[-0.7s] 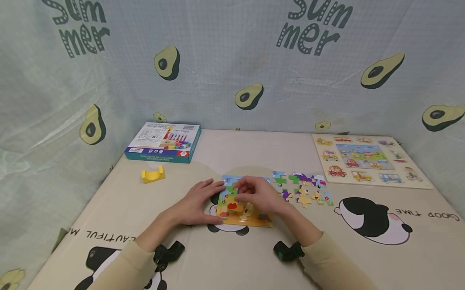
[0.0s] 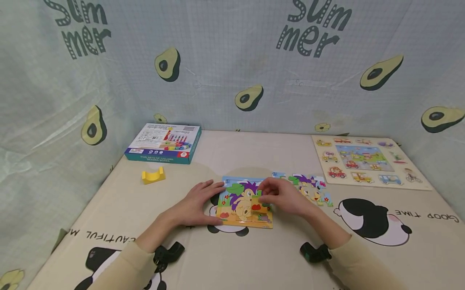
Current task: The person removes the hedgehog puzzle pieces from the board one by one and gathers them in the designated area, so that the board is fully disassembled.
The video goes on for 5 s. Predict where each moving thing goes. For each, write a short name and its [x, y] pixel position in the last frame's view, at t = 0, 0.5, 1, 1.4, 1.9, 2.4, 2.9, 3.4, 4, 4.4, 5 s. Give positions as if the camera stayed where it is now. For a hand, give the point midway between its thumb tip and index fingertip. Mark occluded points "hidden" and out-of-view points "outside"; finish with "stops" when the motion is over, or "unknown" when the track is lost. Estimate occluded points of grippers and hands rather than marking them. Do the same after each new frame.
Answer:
puzzle corner piece with red apple: [258, 205] [269, 209] [280, 213] [281, 215] [282, 216] [283, 216] stops
right hand: [255, 196] [267, 200] [277, 204] [279, 206] [278, 209] [277, 211] [277, 210] [277, 210] [276, 211] [276, 208] [271, 198]

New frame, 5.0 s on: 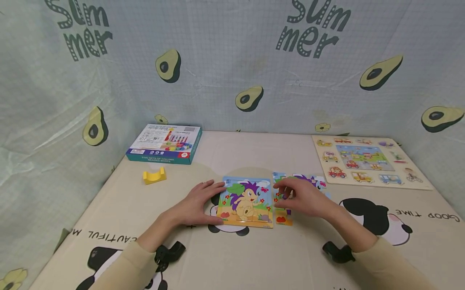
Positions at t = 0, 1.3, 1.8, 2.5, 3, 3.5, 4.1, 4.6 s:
right hand: [271, 198] [244, 205] [243, 212] [244, 214] [244, 215] [245, 214] [247, 211] [247, 210]

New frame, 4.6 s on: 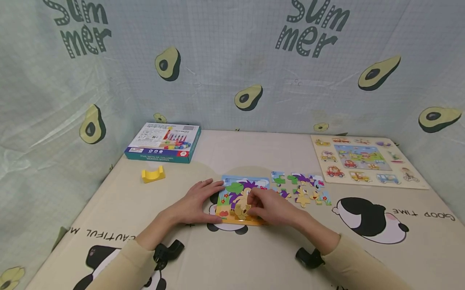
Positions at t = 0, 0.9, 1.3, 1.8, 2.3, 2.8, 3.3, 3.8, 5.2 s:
puzzle piece with hedgehog belly: [242, 209] [259, 206] [274, 207] [287, 208] [296, 210] [301, 212] [305, 215] stops
right hand: [246, 209] [264, 204] [278, 204] [292, 205] [299, 207] [304, 209] [307, 212] stops

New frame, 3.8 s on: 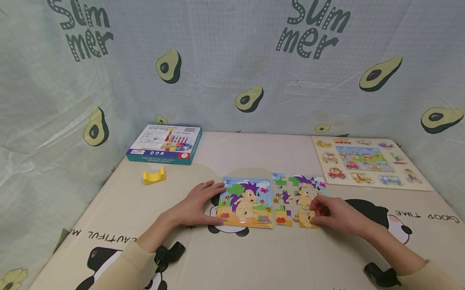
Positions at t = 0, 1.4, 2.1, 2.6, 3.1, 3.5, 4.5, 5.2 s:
right hand: [307, 216] [307, 217] [300, 201] [284, 196] [268, 198] [258, 204] [255, 212] [257, 209]

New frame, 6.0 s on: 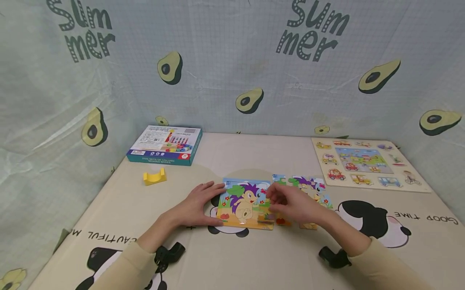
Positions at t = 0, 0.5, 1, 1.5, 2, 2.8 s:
green and orange puzzle corner piece: [267, 209] [290, 206] [314, 207] [327, 215] [333, 221] [330, 221]
right hand: [265, 204] [288, 201] [312, 200] [325, 208] [329, 214] [323, 218]

